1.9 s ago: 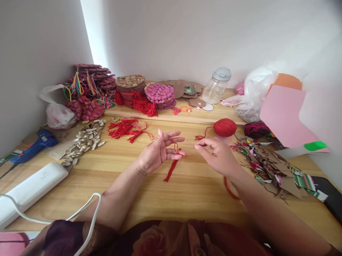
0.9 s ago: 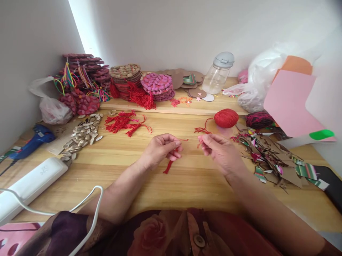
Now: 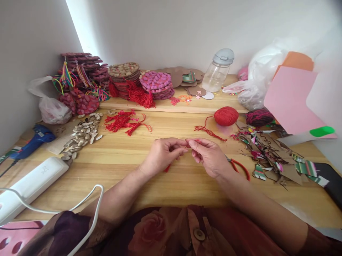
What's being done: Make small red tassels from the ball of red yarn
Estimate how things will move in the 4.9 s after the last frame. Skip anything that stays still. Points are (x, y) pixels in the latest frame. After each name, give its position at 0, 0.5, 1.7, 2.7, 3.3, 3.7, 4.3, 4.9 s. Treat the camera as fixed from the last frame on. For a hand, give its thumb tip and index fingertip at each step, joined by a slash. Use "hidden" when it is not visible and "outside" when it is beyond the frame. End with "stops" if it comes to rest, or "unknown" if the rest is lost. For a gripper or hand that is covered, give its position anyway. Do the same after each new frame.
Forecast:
red yarn bundle (small tassel): (168, 168) (168, 168) (168, 168) (181, 146) (202, 148) (199, 145) (185, 135) (190, 143)
left hand: (187, 149)/(187, 147) (183, 147)/(181, 149) (171, 146)/(169, 149) (185, 142)/(179, 144) (199, 150)/(191, 146) (196, 146)/(189, 149) (187, 138)/(181, 141) (186, 149)/(186, 151)
right hand: (190, 141)/(187, 141) (205, 132)/(200, 136) (193, 140)/(192, 144) (191, 145)/(190, 148) (197, 141)/(191, 143) (197, 141)/(190, 139) (193, 145)/(191, 142) (190, 149)/(188, 140)

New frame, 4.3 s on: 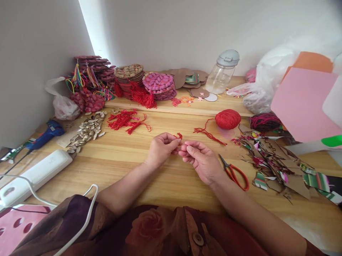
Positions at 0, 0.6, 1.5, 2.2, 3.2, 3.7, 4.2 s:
red yarn bundle (small tassel): (180, 137) (185, 145) (182, 154) (190, 153) (194, 163) (194, 163) (196, 157)
short red tying strand: hidden hidden hidden (194, 146) (199, 147) (201, 149) (204, 145)
left hand: (183, 140)/(177, 142) (182, 150)/(181, 152) (184, 141)/(189, 133) (194, 155)/(196, 157) (197, 164)/(198, 165) (195, 156)/(199, 165) (198, 163)/(195, 169)
right hand: (188, 147)/(187, 144) (185, 151)/(184, 142) (189, 146)/(189, 145) (196, 141)/(196, 143) (204, 135)/(204, 139) (205, 133)/(206, 138) (208, 133)/(209, 138)

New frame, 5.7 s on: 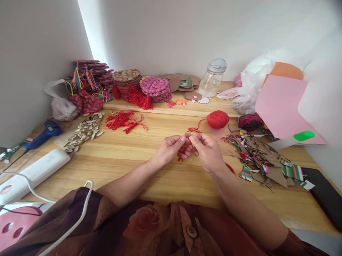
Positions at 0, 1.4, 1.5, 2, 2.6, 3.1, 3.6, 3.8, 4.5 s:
red yarn bundle (small tassel): (183, 150) (178, 153) (178, 153) (176, 156) (173, 158) (176, 155) (182, 147) (183, 146) (175, 155)
short red tying strand: (187, 138) (183, 142) (183, 142) (181, 140) (181, 143) hidden hidden hidden hidden
left hand: (189, 137)/(190, 144) (184, 144)/(182, 148) (185, 146)/(181, 147) (180, 142)/(178, 143) (184, 146)/(180, 148) (184, 147)/(182, 148) (183, 146)/(182, 144) (183, 146)/(182, 146) (183, 146)/(181, 148)
right hand: (190, 137)/(191, 141) (184, 141)/(187, 143) (183, 141)/(186, 143) (184, 140)/(186, 142) (183, 142)/(182, 144) (183, 140)/(184, 145) (183, 141)/(185, 145) (183, 140)/(185, 145) (182, 145)/(180, 145)

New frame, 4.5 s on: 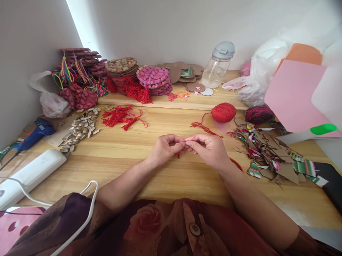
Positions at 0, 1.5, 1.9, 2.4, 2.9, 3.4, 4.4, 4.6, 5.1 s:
red yarn bundle (small tassel): (179, 154) (177, 149) (177, 150) (180, 150) (177, 155) (180, 154) (177, 147) (176, 150) (178, 151)
short red tying strand: hidden (178, 142) (177, 142) (182, 140) (186, 136) (184, 135) (180, 140) (181, 140) (184, 139)
left hand: (188, 143)/(185, 145) (177, 130)/(173, 135) (176, 130)/(173, 135) (182, 133)/(178, 136) (188, 142)/(183, 143) (186, 139)/(182, 140) (181, 135)/(175, 137) (182, 135)/(176, 137) (186, 140)/(183, 141)
right hand: (187, 142)/(184, 142) (184, 145)/(182, 148) (185, 142)/(184, 144) (184, 141)/(185, 144) (190, 135)/(189, 134) (186, 140)/(186, 138) (184, 143)/(185, 144) (186, 141)/(186, 141) (187, 142)/(184, 142)

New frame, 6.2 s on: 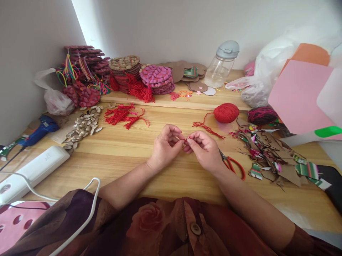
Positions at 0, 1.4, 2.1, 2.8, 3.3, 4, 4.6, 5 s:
left hand: (186, 142)/(179, 134) (184, 140)/(186, 139) (186, 139)/(184, 138) (186, 140)/(183, 138) (188, 142)/(186, 140) (186, 141)/(186, 141) (191, 143)/(190, 137) (185, 136)/(183, 139)

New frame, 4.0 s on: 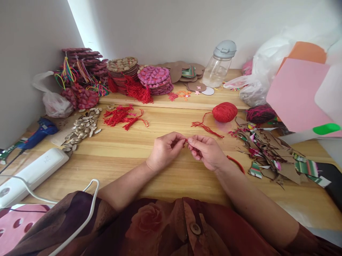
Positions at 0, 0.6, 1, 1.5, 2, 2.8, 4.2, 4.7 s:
red yarn bundle (small tassel): (185, 143) (187, 143) (179, 149) (174, 145) (177, 150) (179, 150) (178, 146) (128, 116)
left hand: (185, 141)/(185, 142) (190, 143)/(188, 137) (184, 136)/(181, 139) (178, 131)/(174, 136) (182, 134)/(179, 138) (187, 137)/(184, 140) (187, 143)/(186, 144) (134, 116)/(133, 115)
right hand: (187, 139)/(191, 144) (188, 140)/(191, 145) (185, 142)/(187, 147) (186, 144)/(188, 148) (192, 134)/(193, 141) (180, 147)/(181, 154) (191, 135)/(193, 139) (212, 122)/(211, 122)

